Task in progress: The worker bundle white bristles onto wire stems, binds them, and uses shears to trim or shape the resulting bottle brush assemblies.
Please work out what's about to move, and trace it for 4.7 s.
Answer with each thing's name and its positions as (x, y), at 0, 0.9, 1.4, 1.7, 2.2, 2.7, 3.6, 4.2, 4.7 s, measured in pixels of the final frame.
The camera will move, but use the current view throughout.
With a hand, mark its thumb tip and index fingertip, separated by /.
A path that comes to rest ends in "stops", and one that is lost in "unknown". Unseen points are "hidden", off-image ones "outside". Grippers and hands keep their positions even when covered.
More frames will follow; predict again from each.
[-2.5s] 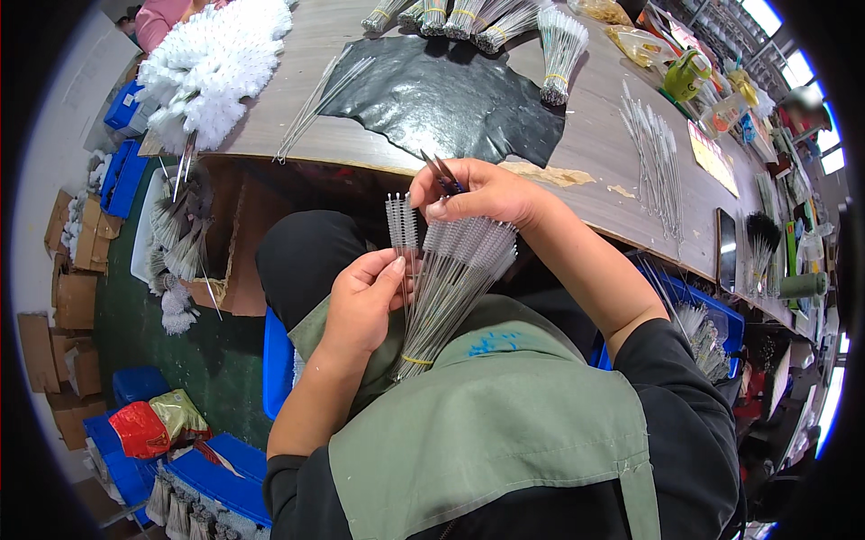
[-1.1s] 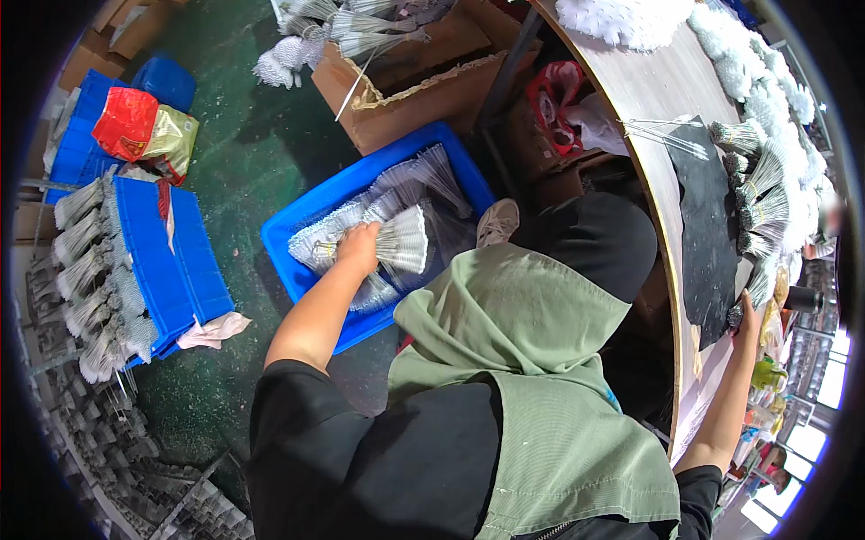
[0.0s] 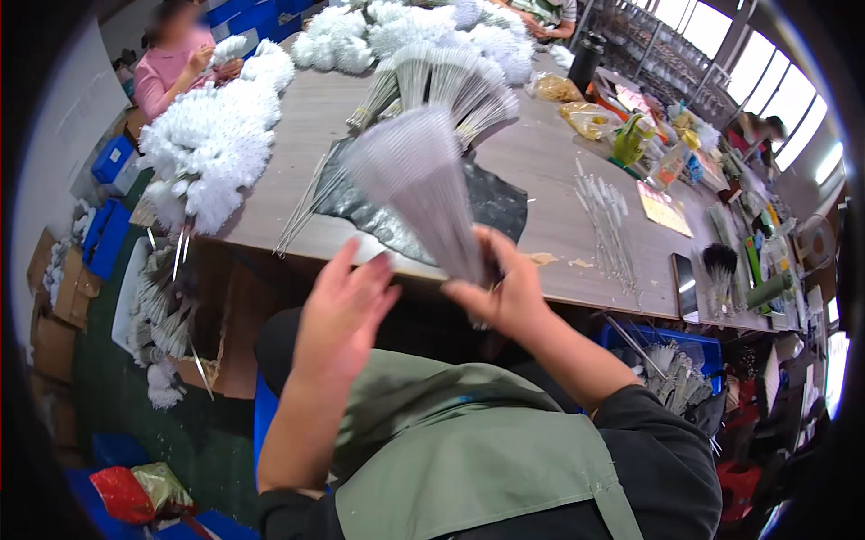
banded bundle of thin wire brushes: (426, 196) (411, 342) (402, 348) (397, 348) (393, 354) (391, 354) (390, 362) stops
blue-handled thread snips: (491, 265) (466, 325) (462, 317) (475, 330) (464, 352) (460, 350) (464, 358) stops
left hand: (361, 285)/(354, 245) (394, 326)/(411, 317) (387, 332)/(405, 325) (381, 335)/(397, 323) (373, 341)/(380, 318) (373, 339)/(381, 319) (384, 323)/(401, 332) stops
right hand: (453, 286)/(473, 232) (444, 376)/(425, 315) (456, 346)/(436, 317) (488, 327)/(467, 353) (473, 348)/(463, 381) (471, 352)/(460, 376) (477, 360)/(469, 375) stops

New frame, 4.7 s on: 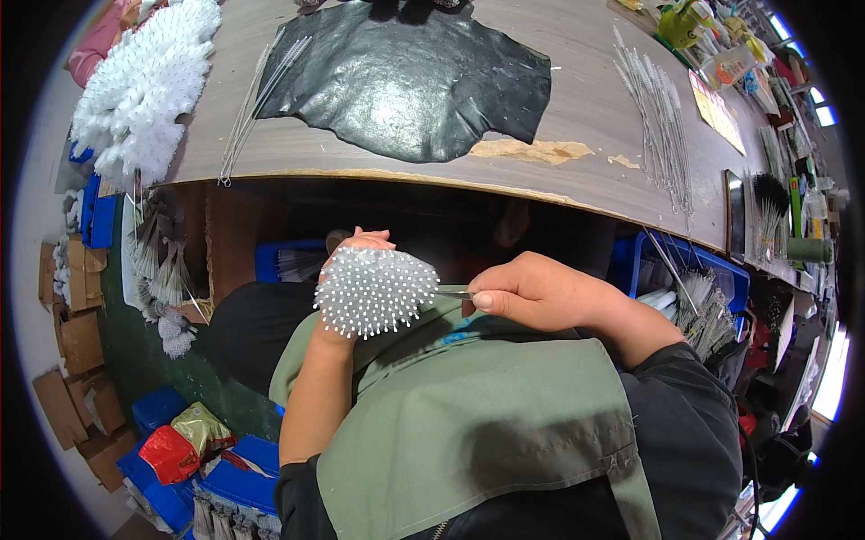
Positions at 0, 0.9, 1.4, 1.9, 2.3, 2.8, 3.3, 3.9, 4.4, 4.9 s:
banded bundle of thin wire brushes: (374, 290) (394, 275) (398, 269) (395, 269) (392, 268) (391, 267) (390, 256) (377, 250) (376, 254) (378, 258)
blue-handled thread snips: (462, 293) (476, 261) (443, 314) (436, 306) (432, 302) (431, 299) (418, 313) (422, 300) (417, 311) (415, 312)
left hand: (361, 241)/(385, 251) (362, 242)/(391, 242) (372, 249)/(383, 234) (367, 246)/(374, 235) (367, 247)/(370, 234) (367, 247)/(371, 235) (356, 244)/(364, 228) (374, 248)/(348, 228) (343, 243)/(345, 222) (361, 243)/(350, 226)
right hand: (478, 301)/(475, 309) (491, 263)/(479, 290) (457, 312)/(458, 339) (444, 308)/(448, 332) (440, 306)/(445, 333) (439, 306)/(444, 328) (431, 317)/(439, 342) (431, 306)/(444, 332) (430, 315)/(444, 339) (424, 317)/(438, 340)

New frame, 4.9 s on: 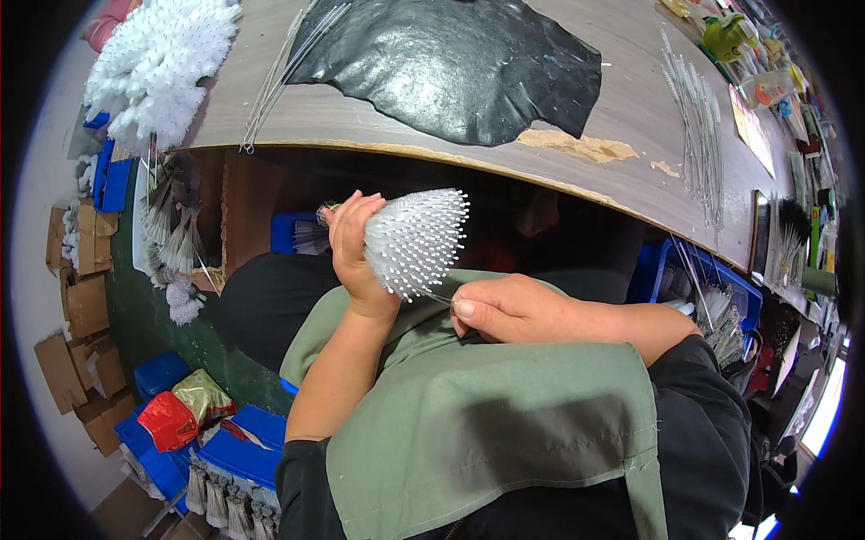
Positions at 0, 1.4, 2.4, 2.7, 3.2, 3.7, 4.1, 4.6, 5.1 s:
banded bundle of thin wire brushes: (408, 240) (413, 256) (418, 252) (397, 210) (426, 240) (432, 255) (441, 257) (447, 260) (448, 260)
blue-handled thread snips: (446, 301) (483, 277) (449, 299) (478, 226) (480, 206) (499, 208) (505, 254) (498, 257) (498, 258)
left hand: (392, 223)/(381, 204) (383, 219)/(409, 210) (407, 229)/(391, 206) (420, 230)/(403, 196) (457, 260)/(426, 201) (421, 237)/(426, 213) (438, 246)/(434, 218) (444, 256)/(432, 219) (441, 256)/(432, 220)
right hand: (456, 308)/(466, 332) (498, 285)/(497, 310) (466, 310)/(462, 319) (453, 293)/(454, 221) (443, 280)/(450, 190) (514, 253)/(494, 218) (535, 270)/(540, 247) (526, 269)/(551, 252) (530, 271)/(560, 254)

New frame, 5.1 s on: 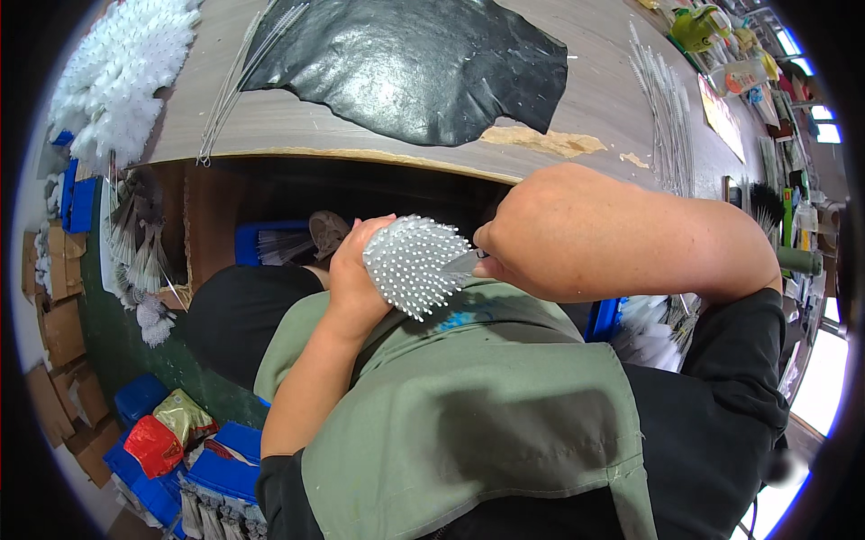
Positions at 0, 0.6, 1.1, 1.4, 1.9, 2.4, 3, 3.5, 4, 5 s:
banded bundle of thin wire brushes: (415, 265) (408, 260) (408, 248) (406, 239) (396, 242) (415, 252) (418, 254) (418, 254) (418, 252) (425, 263)
blue-handled thread snips: (466, 262) (460, 258) (456, 239) (442, 246) (460, 194) (477, 244) (469, 245) (467, 245) (468, 242) (477, 254)
right hand: (500, 274)/(531, 254) (492, 264)/(503, 250) (468, 259)/(466, 242) (460, 256)/(449, 235) (442, 232)/(442, 226) (510, 253)/(532, 228) (499, 252)/(527, 232) (498, 256)/(527, 235) (499, 251)/(509, 232) (502, 259)/(531, 245)

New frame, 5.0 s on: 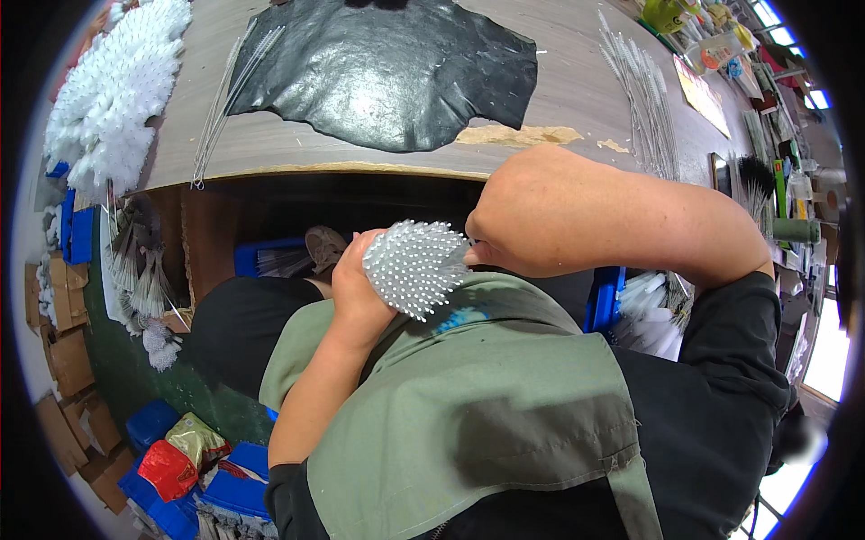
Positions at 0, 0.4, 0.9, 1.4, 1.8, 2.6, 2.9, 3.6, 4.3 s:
banded bundle of thin wire brushes: (415, 267) (403, 269) (409, 274) (409, 275) (408, 277) (409, 287) (407, 288) (420, 294) hidden
blue-handled thread snips: (461, 252) (483, 222) (467, 240) (465, 243) (464, 248) (471, 272) (471, 273) (482, 275) (471, 278)
left hand: (414, 262)/(399, 238) (382, 246)/(391, 227) (407, 258)/(397, 230) (404, 255)/(396, 228) (400, 252)/(397, 227) (407, 261)/(400, 234) (404, 261)/(399, 235) (414, 269)/(416, 246) unknown
right hand: (485, 255)/(514, 239) (503, 234)/(515, 215) (453, 318)/(420, 228) (453, 311)/(417, 232) (452, 315)/(415, 237) (461, 330)/(418, 258) (461, 333)/(415, 257) (509, 276)/(495, 266) (494, 279)/(490, 270)

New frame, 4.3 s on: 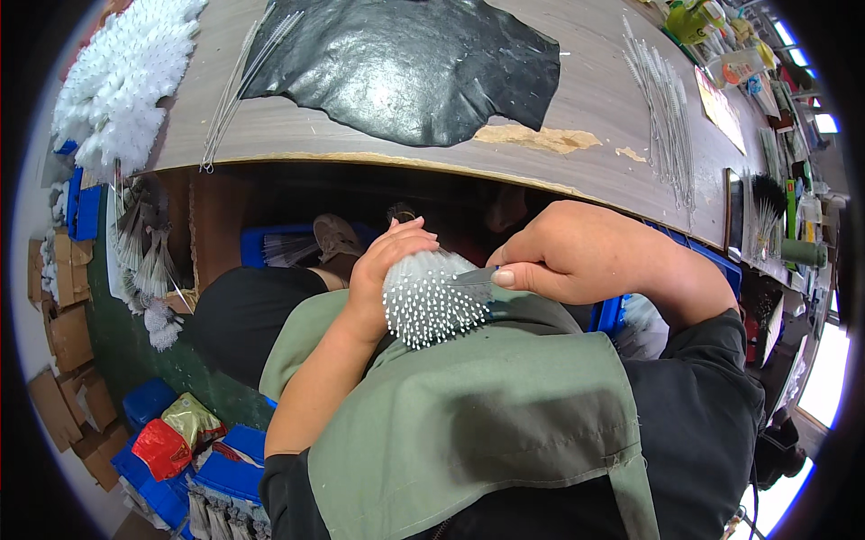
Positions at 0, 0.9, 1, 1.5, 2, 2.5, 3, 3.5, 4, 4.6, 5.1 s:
banded bundle of thin wire brushes: hidden (420, 284) (419, 285) (412, 264) (417, 254) (411, 261) (397, 260) (349, 244) (356, 256) (350, 243) (346, 247)
blue-handled thread snips: (481, 278) (492, 261) (492, 260) (486, 216) (471, 228) (472, 232) (468, 229) (436, 127) (420, 121) (399, 118) (380, 117)
right hand: (505, 281)/(501, 271) (517, 270)/(520, 306) (517, 267)/(518, 306) (481, 255)/(455, 219) (448, 314)/(435, 206) (448, 307)/(432, 209) (437, 305)/(419, 211) (404, 242)/(369, 143) (382, 166)/(385, 148) (372, 179)/(378, 161) (362, 177)/(371, 163)

